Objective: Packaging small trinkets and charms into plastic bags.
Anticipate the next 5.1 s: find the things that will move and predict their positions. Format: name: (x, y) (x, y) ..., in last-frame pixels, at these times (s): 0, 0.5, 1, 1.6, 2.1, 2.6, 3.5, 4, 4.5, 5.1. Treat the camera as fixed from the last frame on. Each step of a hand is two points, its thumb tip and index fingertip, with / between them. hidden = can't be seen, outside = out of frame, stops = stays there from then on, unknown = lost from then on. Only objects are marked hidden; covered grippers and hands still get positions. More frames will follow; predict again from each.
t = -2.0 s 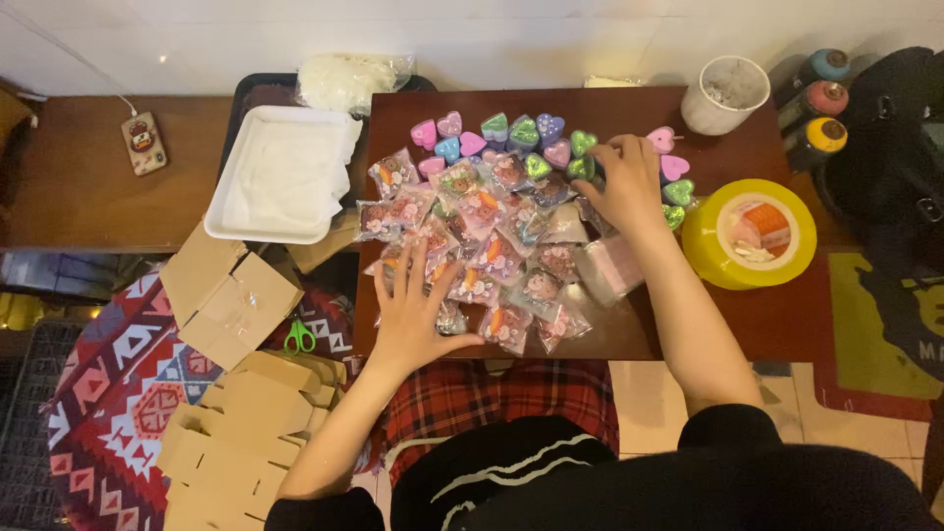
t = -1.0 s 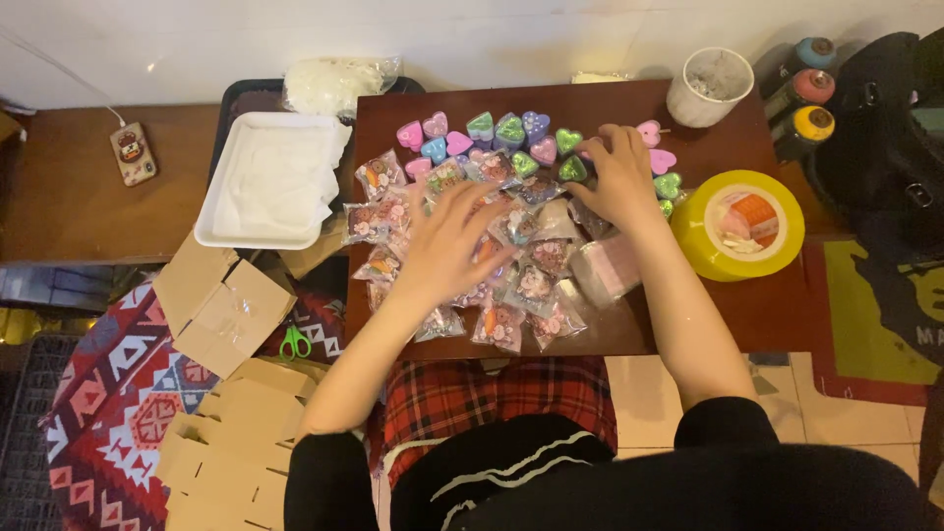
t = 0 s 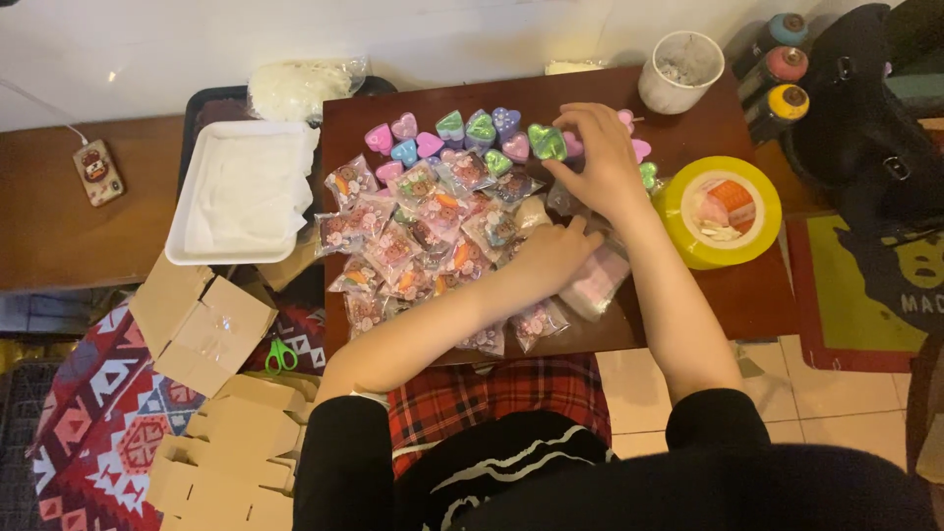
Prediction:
green and teal heart trinket: (550, 145) (570, 143) (594, 247) (597, 247) (551, 221) (484, 232) (507, 224) hidden hidden hidden
pink checked plastic bag: (597, 277) (592, 279) (586, 283) (561, 287) (439, 186) (432, 182) (460, 213) (463, 218) (445, 212) (470, 227)
stack of small plastic bags: (593, 283) (597, 279) (599, 284) (602, 265) stops
left hand: (580, 270)/(590, 243) (581, 255)/(577, 247) (561, 275)/(568, 265) (517, 283)/(515, 276) (442, 188)/(426, 167) (436, 193)/(424, 183) (476, 234)/(469, 210) (483, 239)/(475, 204) (471, 231)/(450, 198) (496, 250)/(480, 210)
right hand: (549, 166)/(561, 124) (565, 163)/(586, 121) (594, 264)/(609, 235) (592, 261)/(611, 238) (548, 241)/(558, 197) (493, 250)/(485, 209) (516, 229)/(510, 220) (514, 232)/(512, 216) (497, 243)/(513, 213) (508, 235)/(509, 223)

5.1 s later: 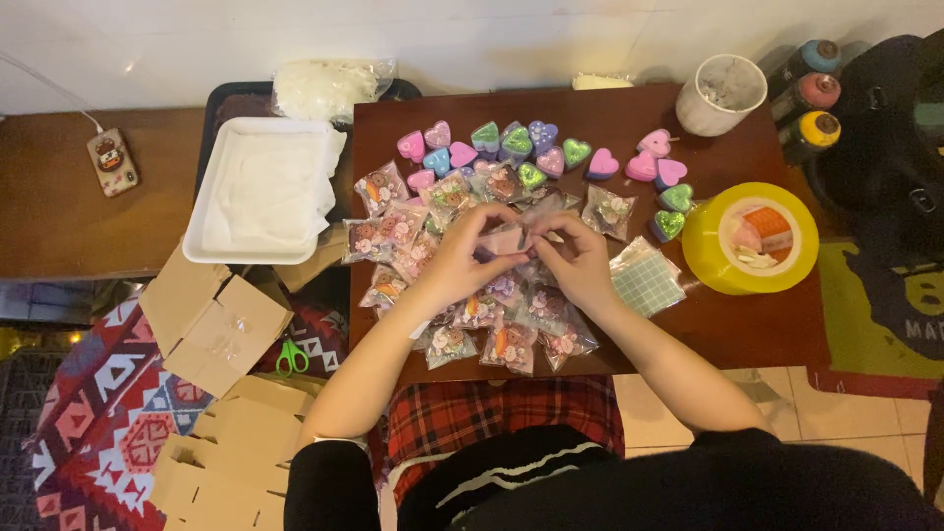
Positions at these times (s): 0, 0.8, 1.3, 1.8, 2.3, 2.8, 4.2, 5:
pink checked plastic bag: (506, 239) (515, 248) (527, 254) (529, 256) (522, 239) (506, 229) (540, 228) (540, 228)
stack of small plastic bags: (643, 282) (643, 282) (643, 282) (643, 282) (643, 282) (643, 282) (658, 289) (662, 266)
left hand: (524, 260)/(511, 219) (510, 243)/(496, 244) (505, 242)/(509, 221) (491, 235)/(502, 236) (495, 238)/(496, 200) (477, 222)/(477, 201) (618, 316)/(626, 290) (611, 294)/(608, 282)
right hand: (534, 244)/(536, 232) (541, 238)/(542, 227) (552, 240)/(551, 234) (559, 241)/(552, 244) (546, 230)/(558, 204) (534, 241)/(539, 195) (667, 269)/(678, 252) (660, 264)/(643, 257)

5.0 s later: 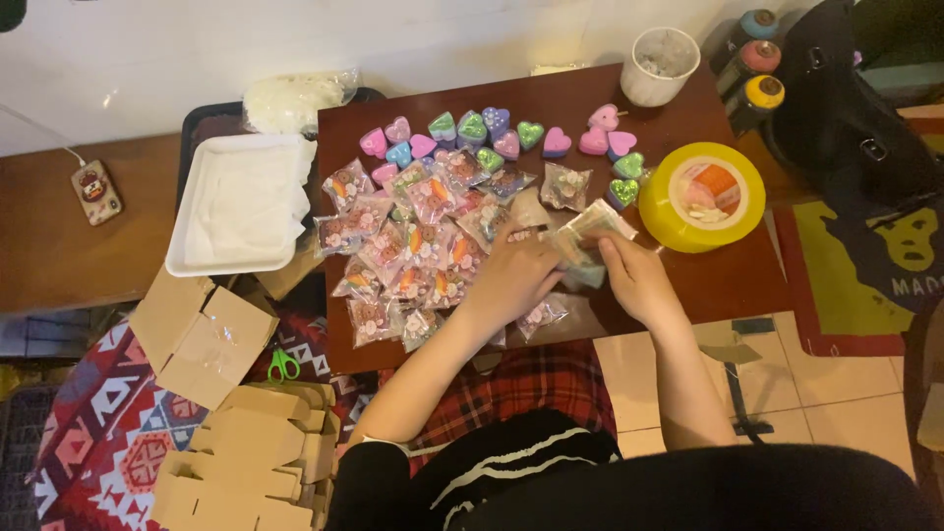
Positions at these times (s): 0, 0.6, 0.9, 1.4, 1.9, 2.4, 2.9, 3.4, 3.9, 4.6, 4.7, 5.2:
green checked plastic bag: (578, 254) (497, 218) (409, 179) (420, 189) (411, 183) (411, 198) (413, 200) (415, 204) (412, 201) (389, 198) stops
blue heart trinket with green glitter top: (622, 193) (622, 193) (622, 193) (600, 200) (460, 212) (447, 218) (456, 214) (460, 213) (464, 215) (482, 211) (475, 206) (477, 200)
stack of small plastic bags: (593, 240) (574, 245) (553, 243) stops
left hand: (560, 276)/(556, 265) (475, 238)/(470, 235) (412, 201)/(392, 173) (426, 206)/(417, 182) (417, 199)/(396, 178) (425, 212)/(424, 200) (432, 225)/(430, 211) (432, 226)/(435, 212) (418, 207)/(424, 200) (398, 201)/(399, 194) stops
right hand: (604, 244)/(590, 240) (580, 265)/(590, 231) (600, 212)/(614, 172) (599, 208)/(610, 180) (460, 225)/(472, 204) (451, 239)/(464, 224) (458, 227)/(474, 217) (463, 228)/(477, 217) (467, 227)/(472, 201) (481, 223)/(502, 188) (472, 226)/(481, 191) (485, 206)/(486, 188)

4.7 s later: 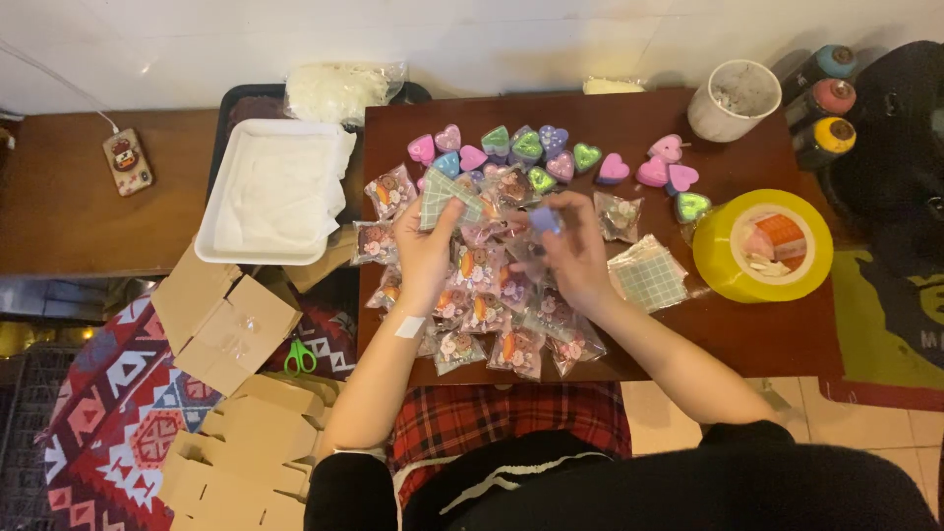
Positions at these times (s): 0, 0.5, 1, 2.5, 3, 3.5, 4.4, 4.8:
green checked plastic bag: (450, 201) (451, 202) (440, 202) (468, 209) (460, 207) (458, 204) (477, 212) (493, 218)
blue heart trinket with green glitter top: (544, 220) (542, 211) (511, 243) (511, 242) (511, 242) (511, 242) (515, 239) (531, 222)
left hand: (457, 204)/(460, 195) (459, 205)/(459, 196) (445, 204)/(444, 197) (473, 210)/(470, 203) (462, 205)/(461, 197) (462, 205)/(461, 198) (482, 217)/(476, 210) (501, 230)/(495, 224)
right hand: (538, 240)/(552, 205) (550, 219)/(552, 199) (508, 270)/(517, 227) (538, 224)/(544, 222) (612, 173)/(616, 169) (512, 254)/(521, 218) (526, 248)/(514, 223) (545, 222)/(539, 213)

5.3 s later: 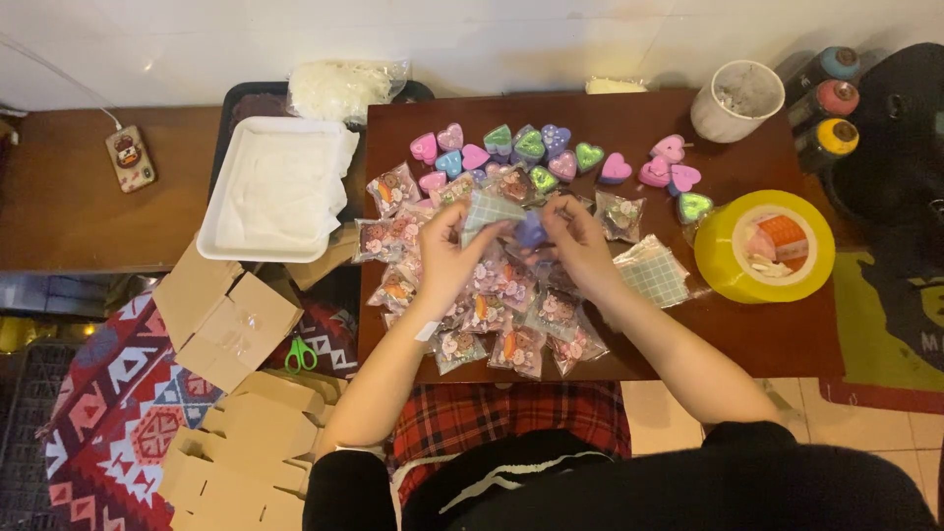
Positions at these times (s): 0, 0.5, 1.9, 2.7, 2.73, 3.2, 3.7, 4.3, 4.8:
green checked plastic bag: (491, 214) (510, 233) (511, 227) (510, 235) (511, 235) (523, 242) (525, 241) (527, 241) (519, 242)
blue heart trinket with green glitter top: (533, 229) (543, 211) hidden (524, 233) (526, 234) hidden hidden hidden hidden
left hand: (499, 226)/(492, 224) (518, 237)/(496, 240) (520, 245)/(511, 208) (516, 243)/(509, 220) (514, 242)/(509, 219) (507, 243)/(512, 231) (506, 230)/(508, 221) (502, 226)/(512, 217) (491, 219)/(506, 217)
right hand: (552, 213)/(545, 213) (563, 203)/(560, 209) (534, 236)/(532, 212) (539, 228)/(543, 218) (540, 226)/(544, 218) (550, 223)/(557, 219) (544, 220)/(553, 216) (552, 218)/(551, 217) (557, 232)/(546, 233)

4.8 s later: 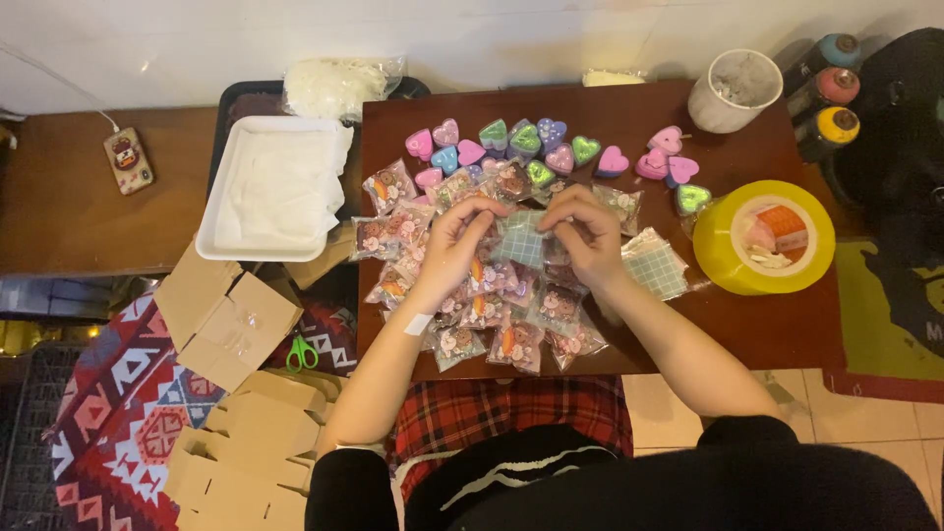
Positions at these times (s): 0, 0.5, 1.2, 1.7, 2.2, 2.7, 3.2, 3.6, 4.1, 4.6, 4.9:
green checked plastic bag: (518, 239) (515, 232) (563, 238) (563, 238) (563, 238) (563, 238) (563, 238) (563, 238) (563, 238) hidden hidden
green checked plastic bag: (653, 264) (653, 264) (653, 264) (658, 282) (644, 290) (608, 233) (487, 174) (480, 178) (480, 184) (474, 179) (467, 170)
purple dotted heart trinket: (552, 131) (552, 131) (552, 131) (552, 131) (552, 131) (552, 131) (552, 131) (552, 131) (552, 131) (555, 134) (530, 191)
stack of small plastic bags: (652, 265) (652, 265) (638, 283) (653, 282) (664, 273) (659, 270) (642, 282) stops
left hand: (490, 216)/(505, 214) (499, 223)/(501, 198) (527, 259)/(516, 249) (564, 257)/(560, 242) (621, 281)/(629, 256) (558, 245)/(561, 234) (466, 191)/(451, 165) (466, 193)/(452, 177) (469, 192)/(455, 182) (465, 189)/(447, 184) (461, 184)/(442, 183)
right hand: (557, 229)/(545, 230) (550, 225)/(539, 216) (644, 269)/(656, 238) (686, 263)/(682, 231) (645, 276)/(642, 268) (632, 281)/(632, 272) (700, 161)/(702, 151) (686, 151)/(693, 150) (606, 82)/(598, 62) (548, 150)/(556, 108) (542, 207)/(533, 153)

